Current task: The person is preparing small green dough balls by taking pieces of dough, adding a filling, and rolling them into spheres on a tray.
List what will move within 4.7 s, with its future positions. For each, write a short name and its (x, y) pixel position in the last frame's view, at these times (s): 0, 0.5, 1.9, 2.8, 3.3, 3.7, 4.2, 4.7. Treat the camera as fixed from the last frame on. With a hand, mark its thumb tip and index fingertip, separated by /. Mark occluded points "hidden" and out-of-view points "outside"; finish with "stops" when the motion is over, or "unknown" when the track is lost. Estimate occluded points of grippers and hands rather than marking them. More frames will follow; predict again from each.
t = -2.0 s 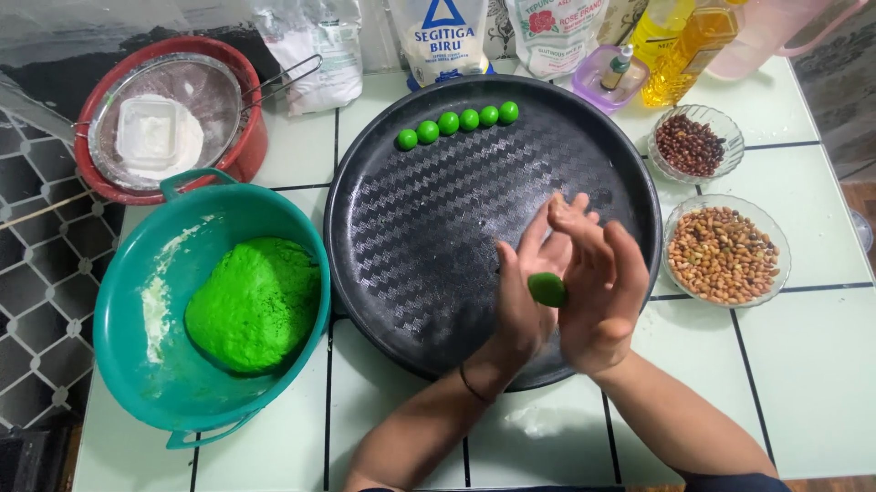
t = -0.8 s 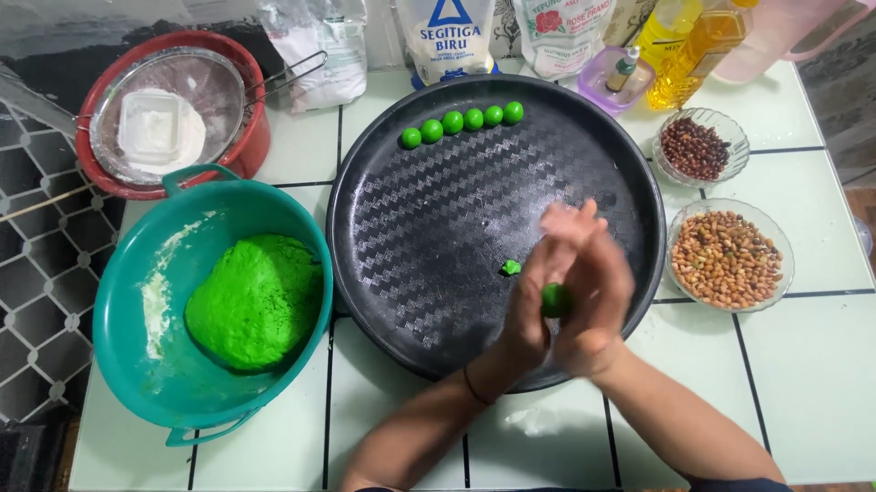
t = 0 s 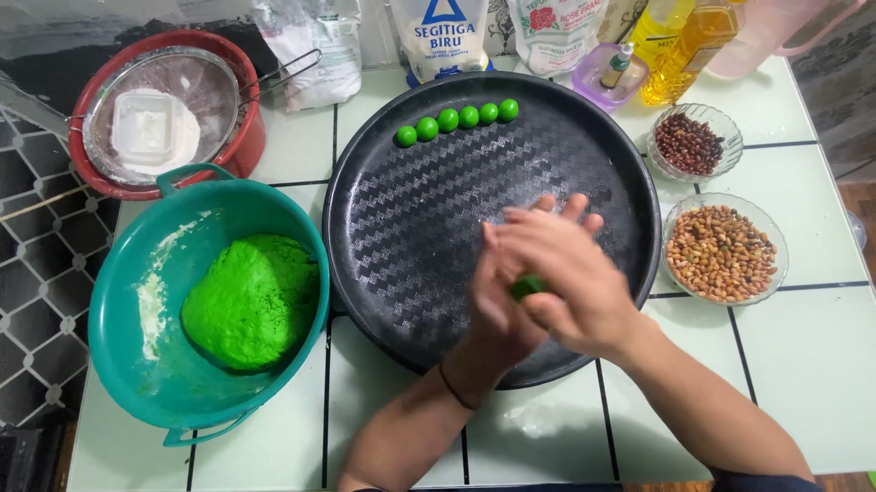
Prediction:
left hand: (479, 208)/(543, 198) (451, 280)/(510, 204) (451, 216)/(532, 187) (440, 225)/(523, 195) (468, 211)/(537, 185) (448, 224)/(520, 196) (433, 214)/(520, 180) (430, 212)/(515, 177)
right hand: (525, 306)/(504, 238) (470, 305)/(452, 250) (473, 306)/(458, 259) (461, 311)/(443, 267) (475, 286)/(458, 240) (460, 301)/(443, 259) (473, 279)/(459, 236) (465, 297)/(448, 257)

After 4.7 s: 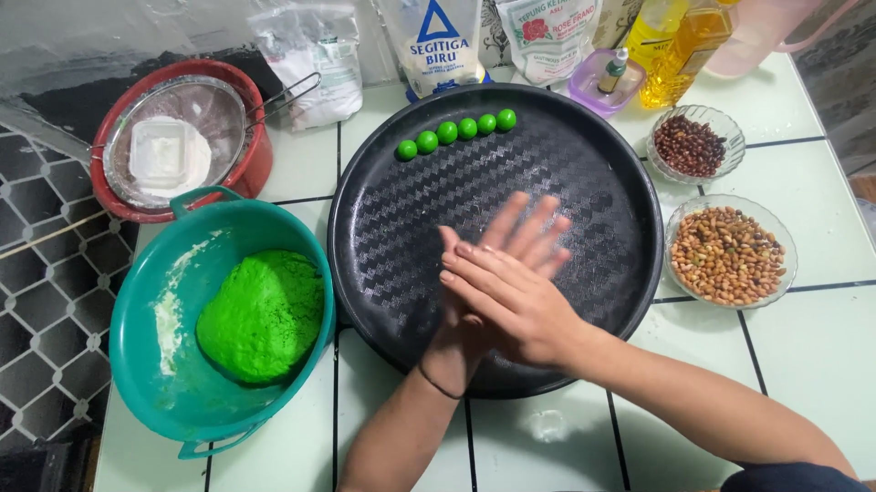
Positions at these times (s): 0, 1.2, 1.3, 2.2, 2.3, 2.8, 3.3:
left hand: (428, 225)/(511, 188) (442, 228)/(513, 189) (441, 228)/(519, 191) (456, 227)/(525, 193) (446, 228)/(526, 192) (438, 234)/(512, 201) (344, 215)/(391, 185)
right hand: (463, 308)/(445, 270) (462, 313)/(445, 267) (460, 330)/(441, 287) (467, 311)/(451, 262) (465, 321)/(448, 274) (473, 299)/(463, 247) (523, 401)/(523, 374)

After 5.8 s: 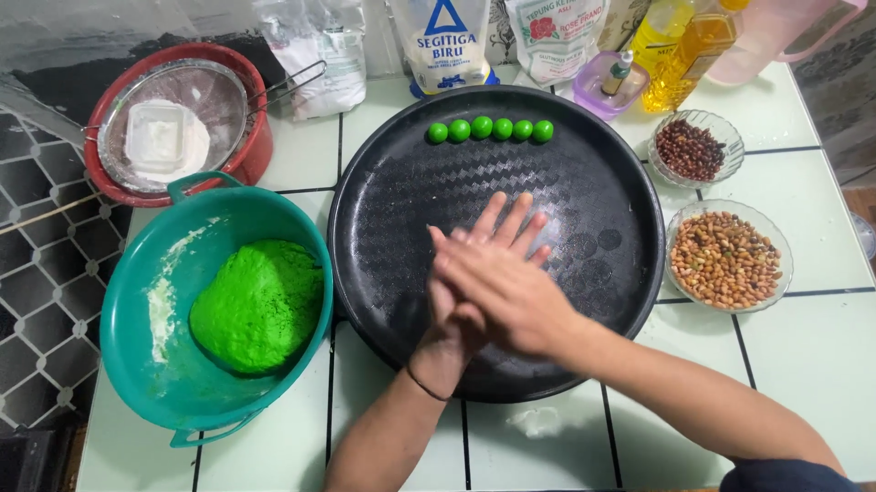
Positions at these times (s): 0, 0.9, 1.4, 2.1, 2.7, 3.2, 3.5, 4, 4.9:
green dough ball: hidden hidden hidden hidden (483, 273) (470, 276) (449, 282) (418, 201) (392, 129)
left hand: (435, 229)/(508, 193) (446, 216)/(517, 186) (433, 219)/(496, 186) (450, 231)/(509, 201) (434, 222)/(503, 192) (431, 218)/(499, 186) (425, 221)/(484, 196) (439, 229)/(465, 221) (514, 266)/(530, 265)
right hand: (450, 309)/(436, 259) (454, 301)/(439, 251) (446, 294)/(430, 243) (454, 302)/(438, 254) (539, 227)/(524, 181) (491, 301)/(476, 265) (476, 310)/(464, 274) (458, 240)/(456, 217) (422, 139)/(412, 126)

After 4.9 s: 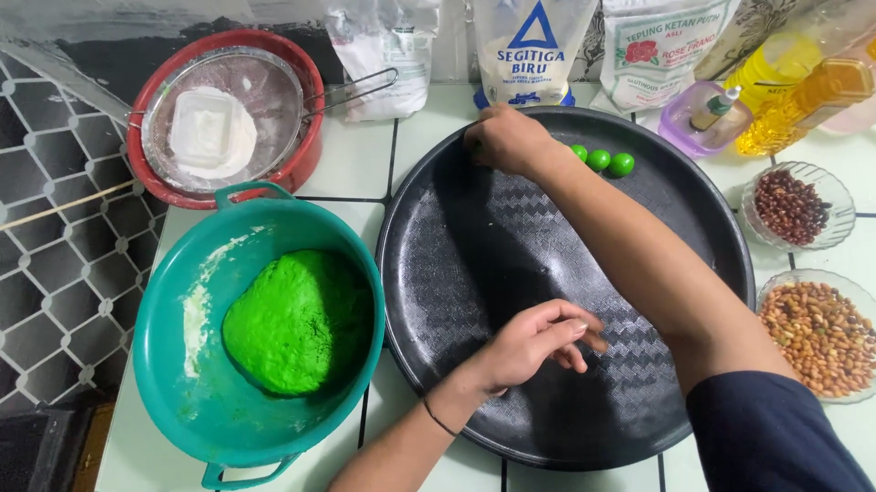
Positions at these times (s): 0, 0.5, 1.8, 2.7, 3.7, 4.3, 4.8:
green dough ball: (494, 185) (477, 153) stops
left hand: (583, 325)/(599, 324) (584, 328)/(598, 327) (425, 360)/(437, 335) (248, 347)/(281, 306) (237, 326)/(257, 295) (240, 360)/(253, 337) (403, 379)/(418, 346)
right hand: (481, 156)/(472, 141) (484, 154)/(474, 141) (465, 321)/(457, 314) (308, 319)/(306, 314) (300, 318)/(303, 311) (281, 323)/(274, 319) (495, 253)/(502, 293)

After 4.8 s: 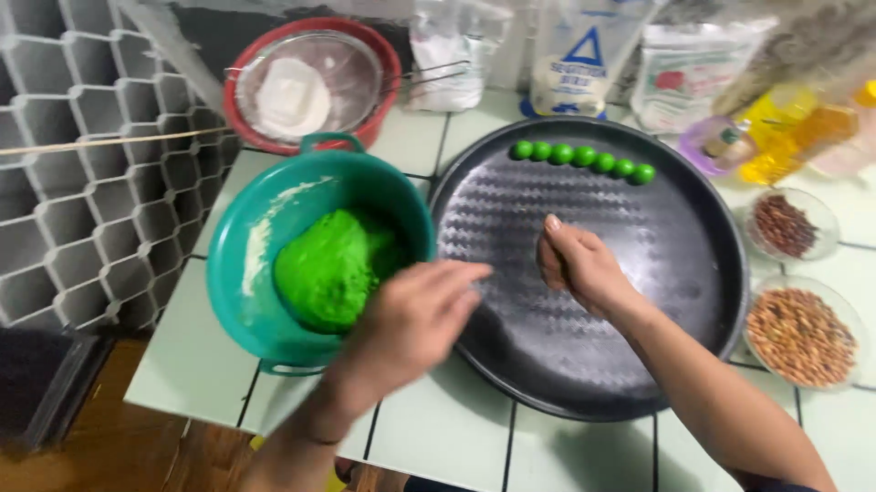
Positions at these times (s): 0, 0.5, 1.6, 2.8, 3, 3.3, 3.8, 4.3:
piece of green dough: hidden (590, 258) (611, 274) (593, 263) (603, 267) (602, 275) (612, 280) (627, 277)
left hand: (474, 291)/(490, 267) (593, 269)/(598, 250) (635, 284)/(634, 256) (598, 276)/(607, 250) (609, 284)/(606, 262) (617, 282)/(606, 269) (614, 280)/(616, 268) (606, 273)/(611, 263)
right hand: (545, 224)/(545, 260) (600, 255)/(580, 220) (635, 282)/(621, 270) (630, 310)/(604, 283) (628, 287)/(622, 256) (603, 298)/(612, 268) (624, 290)/(621, 262) (646, 287)/(640, 265)

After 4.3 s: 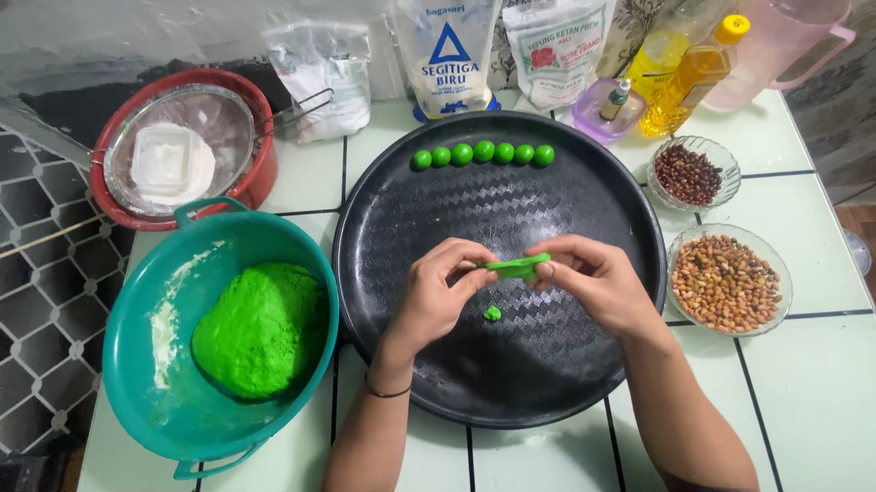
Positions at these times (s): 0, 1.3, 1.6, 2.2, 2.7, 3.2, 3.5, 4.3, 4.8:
piece of green dough: (517, 267) (515, 264) (514, 262) (510, 255) (508, 261) (516, 243) (515, 240) (517, 249) (511, 255)
left hand: (494, 269)/(498, 258) (513, 277)/(506, 244) (510, 262)/(507, 253) (510, 262)/(507, 256) (510, 266)/(505, 256) (497, 252)/(497, 237) (485, 252)/(487, 238) (515, 272)/(507, 240) (509, 250)/(509, 253)
right hand: (540, 271)/(529, 250) (526, 270)/(518, 246) (518, 271)/(515, 237) (521, 265)/(514, 234) (519, 269)/(514, 235) (542, 247)/(534, 228) (548, 236)/(542, 219) (529, 261)/(526, 229) (519, 261)/(513, 242)

